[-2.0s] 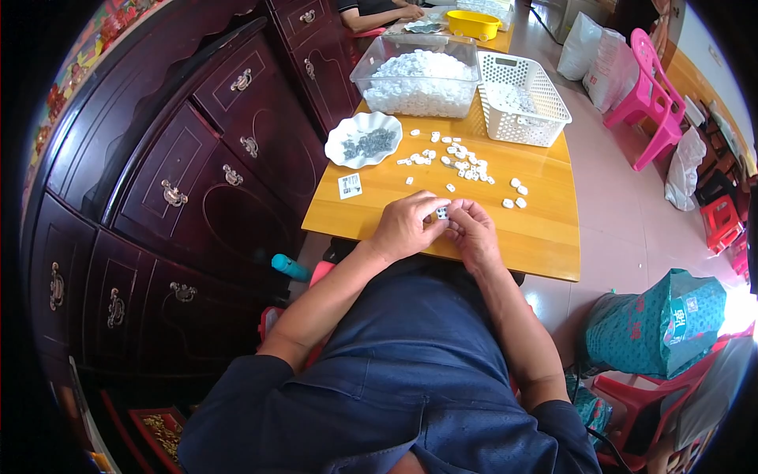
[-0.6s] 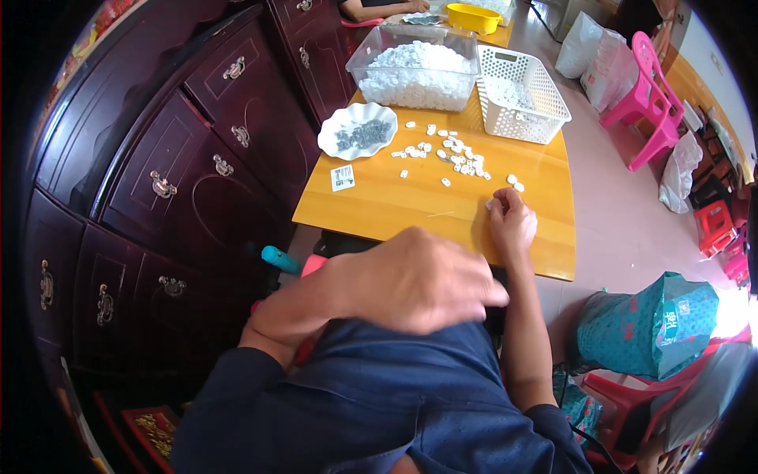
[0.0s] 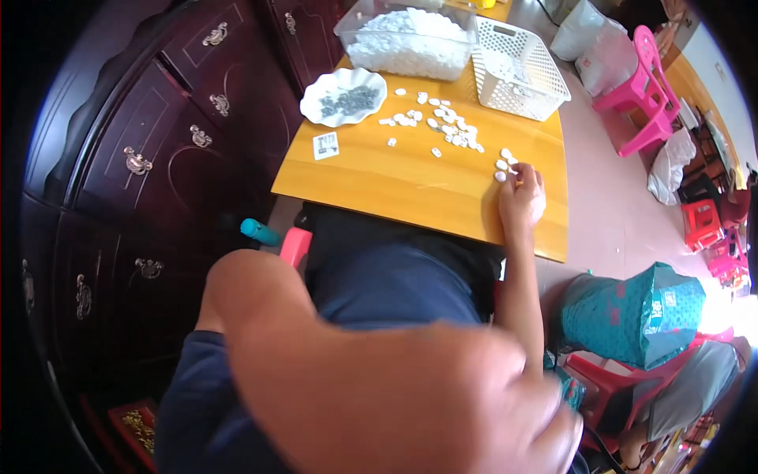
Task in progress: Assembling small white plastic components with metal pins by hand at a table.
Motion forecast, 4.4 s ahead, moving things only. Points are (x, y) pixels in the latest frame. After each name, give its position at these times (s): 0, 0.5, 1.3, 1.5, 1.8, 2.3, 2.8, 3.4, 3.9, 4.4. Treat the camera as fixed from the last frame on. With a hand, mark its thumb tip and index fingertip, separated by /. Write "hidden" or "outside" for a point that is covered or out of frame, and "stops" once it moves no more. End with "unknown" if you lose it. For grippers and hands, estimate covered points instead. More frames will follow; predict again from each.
small white plastic insert: (436, 152) (436, 152) (436, 152) (436, 152) (436, 152) (436, 152) (436, 152) (436, 152) (453, 177) (432, 198)
left hand: (492, 419)/(497, 403) (432, 135)/(429, 133) (431, 137)/(425, 130) (441, 174)/(436, 163) (460, 237)/(454, 223) (456, 271)/(452, 256) (452, 256)/(458, 241) (449, 238)/(453, 235) (427, 196)/(432, 195) (416, 186)/(422, 183)
right hand: (514, 176)/(517, 170) (504, 170)/(508, 167) (432, 167)/(437, 159) (356, 222)/(346, 190) (332, 284)/(294, 242) (335, 316)/(333, 274) (364, 240)/(376, 233) (438, 150)/(444, 148) (448, 157)/(449, 157) (436, 193)/(433, 184)

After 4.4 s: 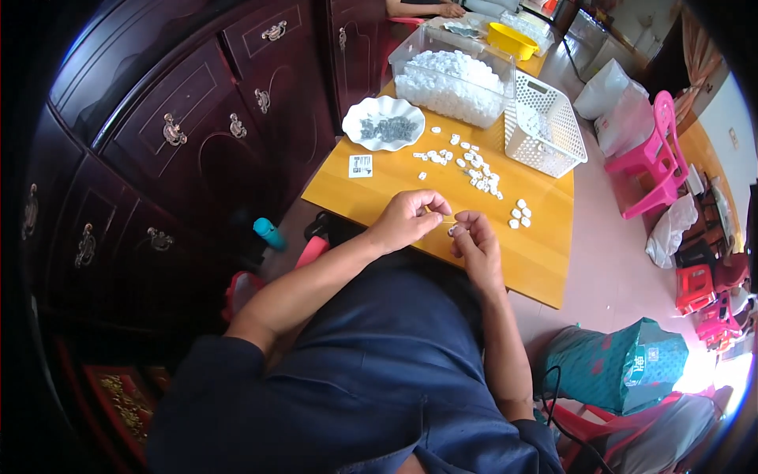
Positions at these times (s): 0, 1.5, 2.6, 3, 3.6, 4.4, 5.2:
small white plastic insert: (452, 231) (446, 234) (489, 218) (503, 215) (493, 217) hidden (453, 226)
round white plastic shell: hidden hidden hidden (479, 183) (458, 192) (428, 194) (438, 209)
left hand: (441, 218)/(446, 216) (442, 225)/(446, 217) (444, 212)/(449, 197) (469, 193)/(478, 181) (460, 195)/(463, 189) (430, 197)/(433, 192) (437, 214)/(444, 204)
right hand: (457, 227)/(455, 219) (449, 232)/(458, 226) (491, 217)/(495, 211) (506, 216)/(507, 212) (498, 216)/(498, 212) unknown

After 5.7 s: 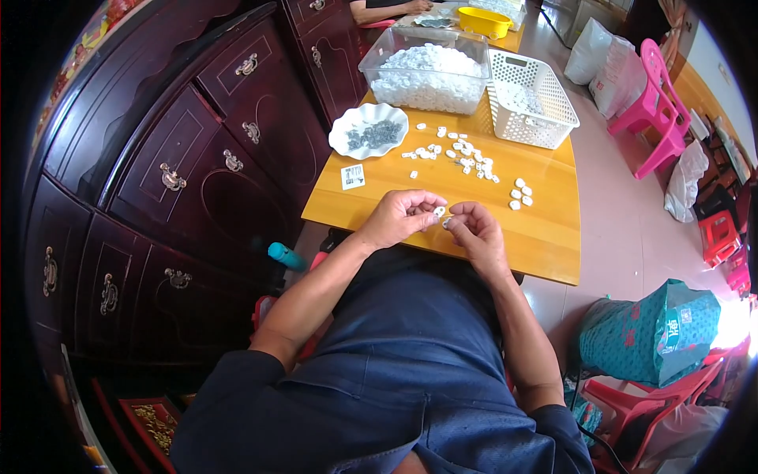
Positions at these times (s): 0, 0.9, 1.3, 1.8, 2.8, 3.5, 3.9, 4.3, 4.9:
round white plastic shell: (439, 211) (439, 217) (441, 218) (441, 223) (440, 220) (443, 221) (442, 220) (510, 205) (526, 210)
left hand: (437, 216)/(444, 204) (439, 223)/(447, 210) (439, 223)/(448, 211) (441, 228)/(449, 217) (445, 231)/(447, 211) (443, 229)/(446, 214) (443, 226)/(445, 213) (421, 209)/(420, 192) (457, 178)/(460, 162)
right hand: (450, 222)/(451, 212) (449, 226)/(451, 217) (450, 225)/(451, 216) (448, 226)/(453, 219) (447, 219)/(454, 215) (452, 217)/(457, 217) (453, 216)/(458, 217) (516, 207)/(517, 205) (537, 208)/(542, 201)

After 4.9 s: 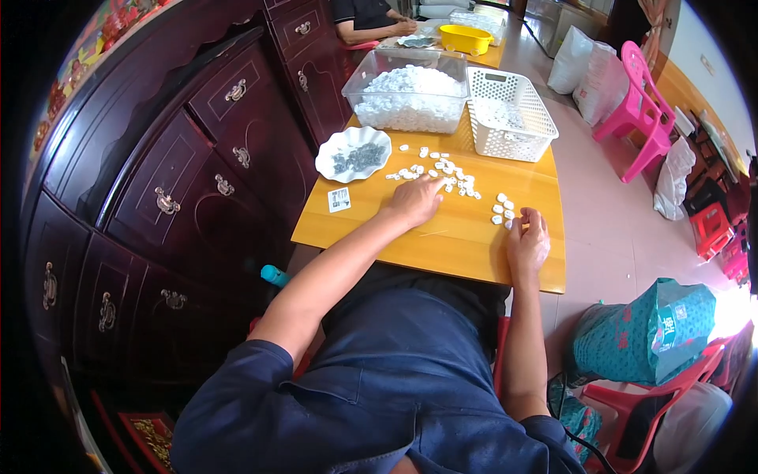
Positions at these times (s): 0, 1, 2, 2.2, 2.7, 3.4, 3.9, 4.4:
round white plastic shell: (449, 181) (427, 185) (417, 170) (394, 173) (408, 186) (412, 199) stops
left hand: (440, 197)/(443, 181) (432, 192)/(429, 192) (415, 177)/(413, 178) (395, 175)/(396, 172) (406, 186)/(407, 185) (404, 195)/(408, 191) (410, 209)/(411, 209) (394, 207)/(396, 204)
right hand: (520, 221)/(525, 214) (504, 220)/(507, 214) (501, 218)/(504, 214) (500, 218)/(502, 213) stops

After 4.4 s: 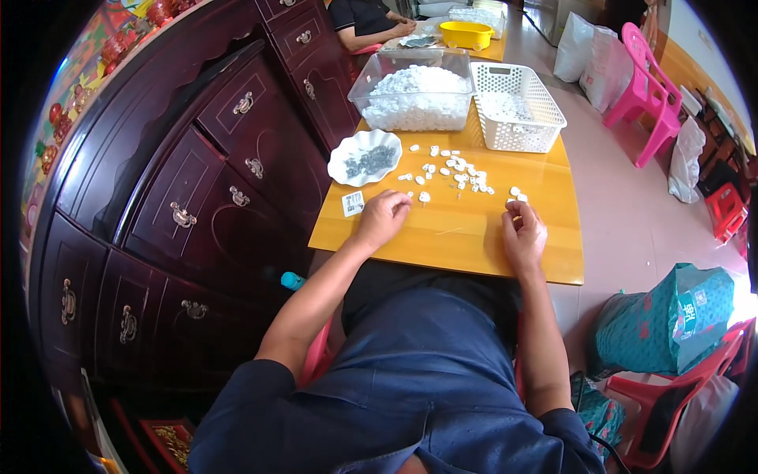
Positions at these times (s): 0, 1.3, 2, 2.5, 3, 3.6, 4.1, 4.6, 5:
small white plastic insert: (409, 196) hidden hidden (422, 213) (448, 231) (446, 230) (449, 231) stops
left hand: (407, 207)/(409, 204) (407, 192)/(411, 186) (404, 203)/(404, 202) (421, 211)/(424, 214) (442, 233)/(444, 230) (432, 224)/(432, 223) (439, 235)/(437, 238) (373, 200)/(376, 197) (342, 197)/(347, 186)
right hand: (510, 214)/(511, 208) (508, 214)/(510, 209) (497, 216)/(499, 211) (460, 233)/(461, 227) (455, 229)/(447, 232) (451, 231)/(450, 229) (454, 229)/(454, 223) (460, 225)/(460, 222) (459, 225)/(458, 223)

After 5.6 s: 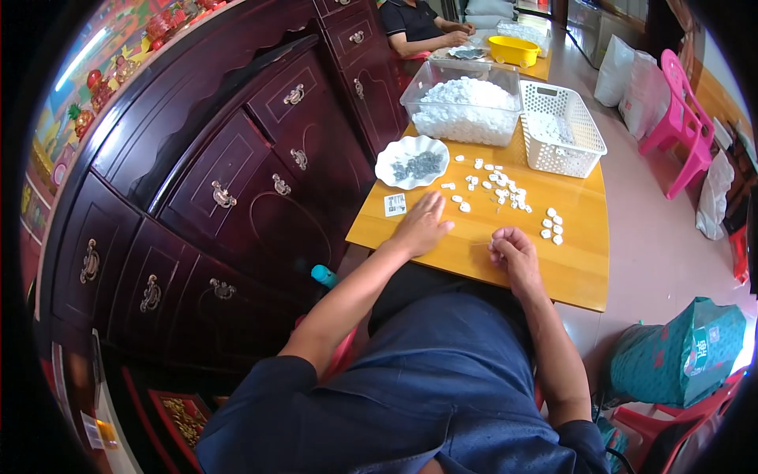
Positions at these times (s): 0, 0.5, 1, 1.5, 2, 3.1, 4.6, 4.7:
left hand: (449, 223)/(438, 195) (398, 205)/(400, 189) (403, 202)/(404, 187) (368, 170)/(379, 175) (404, 197)/(382, 185) (378, 186)/(386, 192) (481, 200)/(496, 189) (483, 208)/(500, 195)

